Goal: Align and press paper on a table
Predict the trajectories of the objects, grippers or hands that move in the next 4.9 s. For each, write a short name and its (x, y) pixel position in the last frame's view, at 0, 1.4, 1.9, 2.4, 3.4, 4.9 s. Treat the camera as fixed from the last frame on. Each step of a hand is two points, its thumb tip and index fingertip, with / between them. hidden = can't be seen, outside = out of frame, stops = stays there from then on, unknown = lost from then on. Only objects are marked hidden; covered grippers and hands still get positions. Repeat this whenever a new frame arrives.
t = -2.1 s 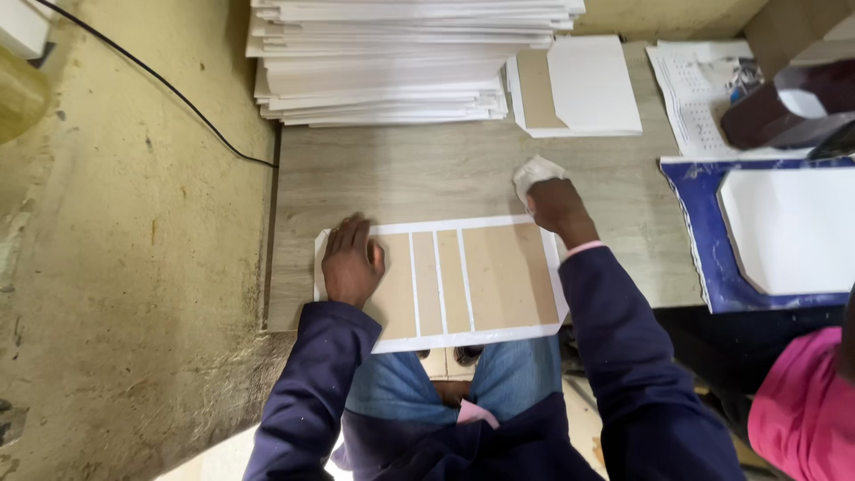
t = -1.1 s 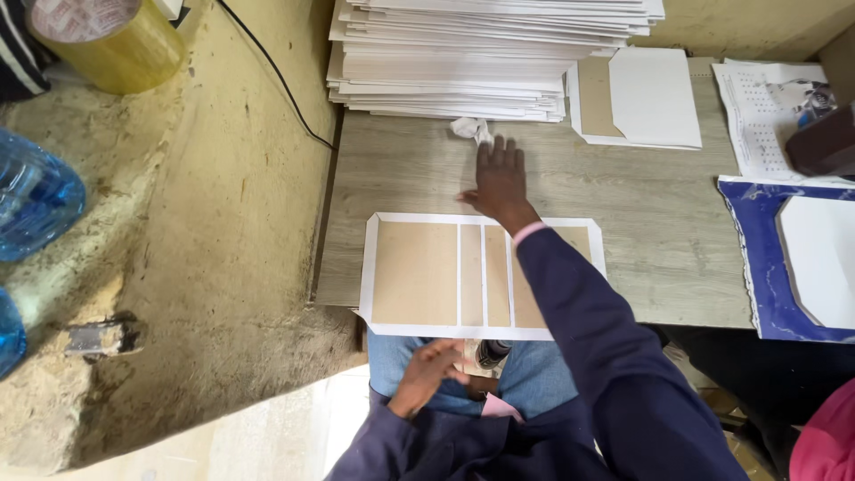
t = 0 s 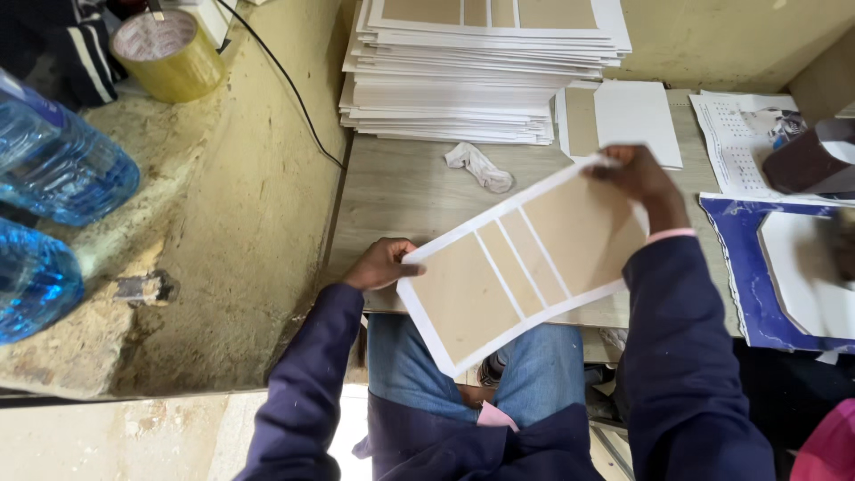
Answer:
white paper cover with brown cardboard panels: (524, 259) (473, 261) (472, 258) (472, 258) (472, 258) (466, 281)
small white cloth rag: (478, 166) (478, 166) (478, 166) (478, 166) (510, 182) (441, 146)
left hand: (425, 273)/(422, 262) (456, 235)/(460, 219) (432, 233)/(425, 215) (424, 227)/(411, 203) (416, 229)/(415, 208) (392, 196)/(405, 201)
right hand: (593, 172)/(595, 162) (467, 237)/(478, 209) (481, 234)/(493, 222) (503, 224)/(529, 209) (519, 217)/(516, 214) (499, 174)/(493, 170)

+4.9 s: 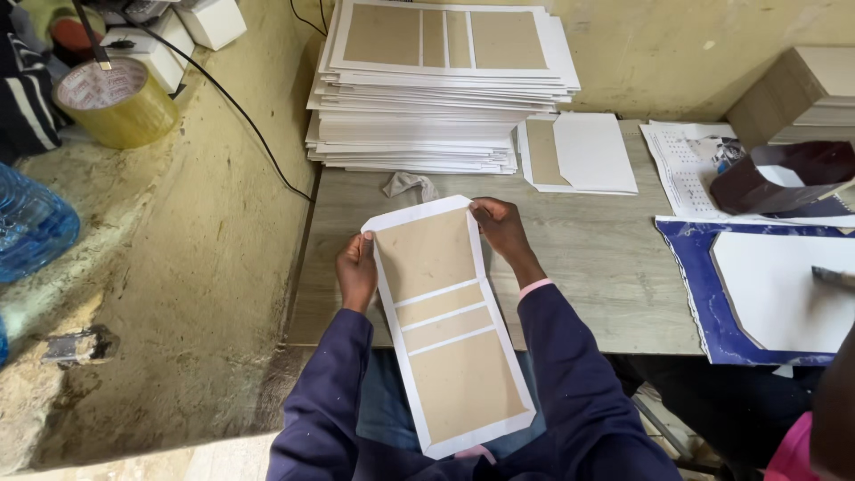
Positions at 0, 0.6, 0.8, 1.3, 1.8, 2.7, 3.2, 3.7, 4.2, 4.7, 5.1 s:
white paper cover with brown cardboard panels: (444, 318) (447, 330) (446, 331) (448, 333) (448, 332) (449, 335) (451, 333) (451, 333) (456, 326) (465, 340) (461, 358)
small white cloth rag: (412, 184) (412, 184) (412, 184) (412, 184) (412, 184) (412, 184) (420, 183) (458, 216) (488, 203) stops
left hand: (367, 234)/(380, 239) (383, 237)/(380, 229) (382, 240)/(380, 234) (379, 250)/(383, 244) (382, 241)/(387, 238) (403, 261)/(408, 246) (407, 259)/(414, 242) (400, 263)/(411, 256) (369, 283)/(380, 268) (349, 231)/(393, 228) (401, 273)/(410, 265)
right hand: (473, 210)/(466, 207) (486, 221)/(482, 223) (489, 224)/(486, 229) (491, 226)/(489, 233) (481, 229)/(478, 229) (421, 269)/(421, 252) (447, 200)/(444, 186) (484, 225)/(489, 223) (410, 422)/(417, 413) (519, 239)/(534, 233) (511, 265)/(507, 257)

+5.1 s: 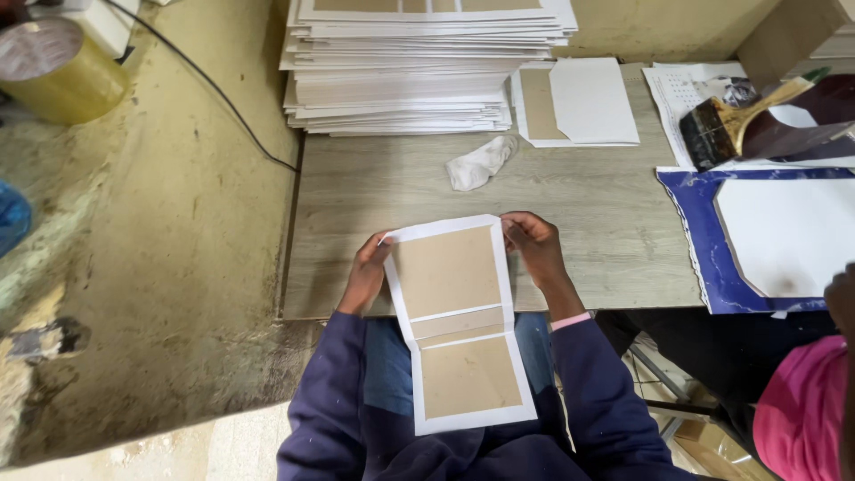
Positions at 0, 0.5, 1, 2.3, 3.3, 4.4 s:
small white cloth rag: (481, 163) (481, 163) (481, 163) (481, 163) (481, 163) (458, 211)
left hand: (392, 240)/(401, 232) (400, 227)/(401, 222) (409, 216)/(407, 205) (394, 223)/(400, 217) (428, 239)/(430, 224) (433, 240)/(439, 229)
right hand: (506, 226)/(501, 218) (511, 211)/(512, 206) (522, 205)/(514, 209) (494, 212)/(488, 207) (446, 239)/(470, 223) (454, 246)/(456, 245)

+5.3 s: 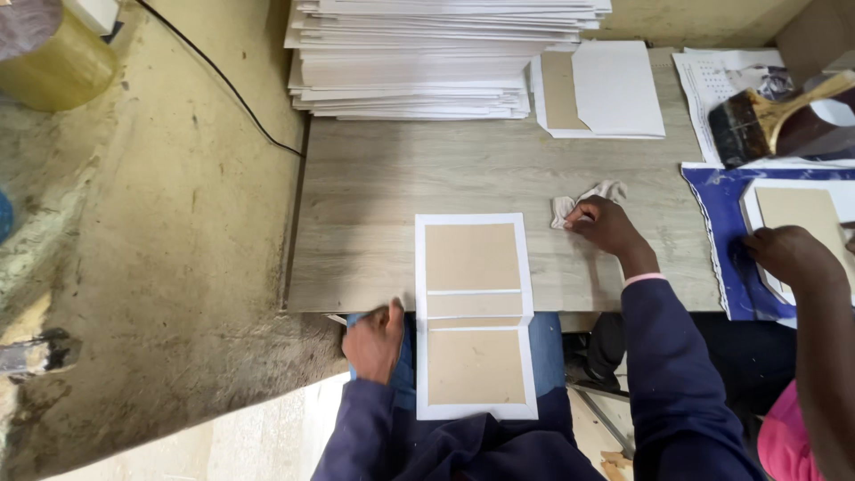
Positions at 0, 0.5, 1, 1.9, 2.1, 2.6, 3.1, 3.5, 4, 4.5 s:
white paper cover with brown cardboard panels: (474, 313) (469, 299) (453, 216) (440, 220) (440, 220) (454, 228) stops
small white cloth rag: (583, 203) (589, 208) (606, 208) (487, 211) (506, 257) (449, 168) (461, 206) (451, 266) (450, 193) (485, 224)
left hand: (398, 303)/(394, 325) (445, 270)/(438, 275) (484, 298)/(483, 226) (445, 221)/(430, 196) (451, 226)/(443, 200) (439, 229)/(440, 204) (426, 226)/(427, 200) (411, 223)/(406, 197) stops
right hand: (568, 228)/(570, 224) (570, 231)/(571, 228) (603, 211)/(604, 206) (475, 233)/(473, 238) (495, 282)/(491, 285) (455, 175)/(455, 176) (466, 221)/(463, 217) (455, 289)/(453, 292) (444, 199)/(449, 203) (478, 223)/(484, 241)

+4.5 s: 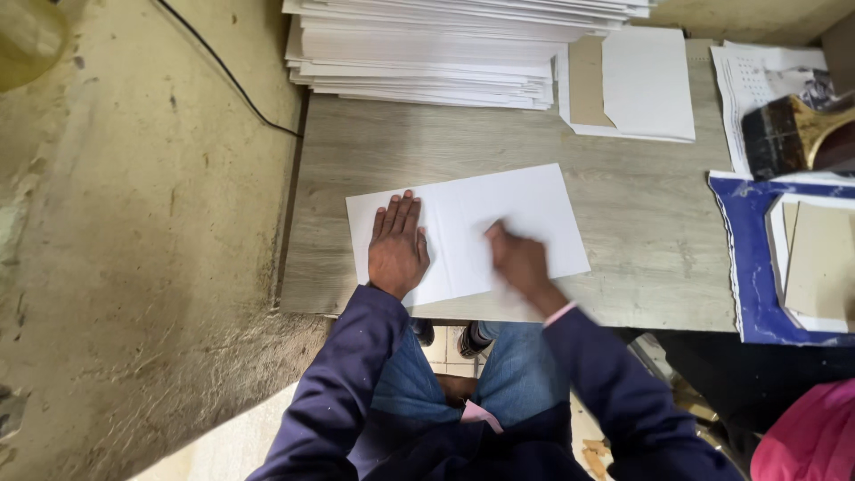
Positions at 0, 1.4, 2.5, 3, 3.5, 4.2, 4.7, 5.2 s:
small white cloth rag: (500, 230) (397, 252) (397, 228) (541, 172) (474, 259) (580, 207) (587, 202) (457, 270)
left hand: (421, 230)/(417, 201) (485, 261)/(479, 227) (484, 272)/(481, 230) (432, 238)/(418, 209) (400, 228)/(387, 199) (399, 228)/(388, 198) (405, 233)/(393, 202) (403, 232)/(402, 204)
right hand: (491, 229)/(495, 246) (363, 291)/(361, 286) (365, 256)/(362, 256) (527, 178)/(534, 171) (457, 272)/(462, 268) (582, 211)/(594, 210) (584, 199)/(596, 200) (436, 290)/(434, 283)

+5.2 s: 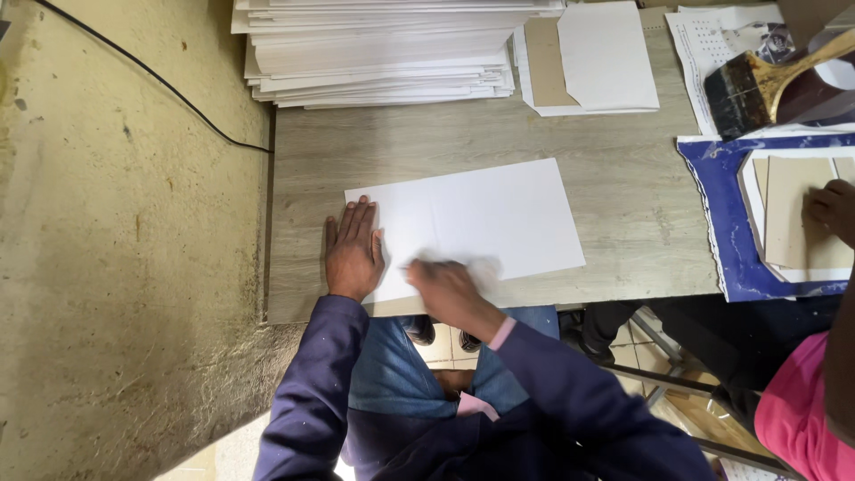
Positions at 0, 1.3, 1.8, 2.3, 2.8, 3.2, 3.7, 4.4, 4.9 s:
white paper cover with brown cardboard panels: (462, 228) (479, 266) (700, 75) outside outside stops
small white cloth rag: (434, 263) (266, 268) (349, 249) (347, 247) (349, 247) (353, 248) (357, 202) (414, 159) (414, 159)
folding white paper cover with cardboard lining: (585, 59) (585, 59) (585, 59) (585, 59) (585, 59) (578, 65) (598, 192) (461, 323) (472, 314)
left hand: (377, 232)/(373, 205) (277, 248)/(256, 232) (360, 262)/(344, 236) (360, 259)/(343, 234) (359, 257)/(341, 235) (360, 259)/(345, 239) (370, 213)/(351, 196) (407, 328)/(405, 309) (376, 305)/(369, 274)
right hand: (416, 285)/(414, 279) (461, 336)/(433, 309) (853, 59)/(828, 89) (347, 3)/outside (622, 95)/(657, 83) (611, 82)/(634, 107) (631, 239)/(631, 257) (538, 324)/(523, 302) (607, 255)/(555, 263)

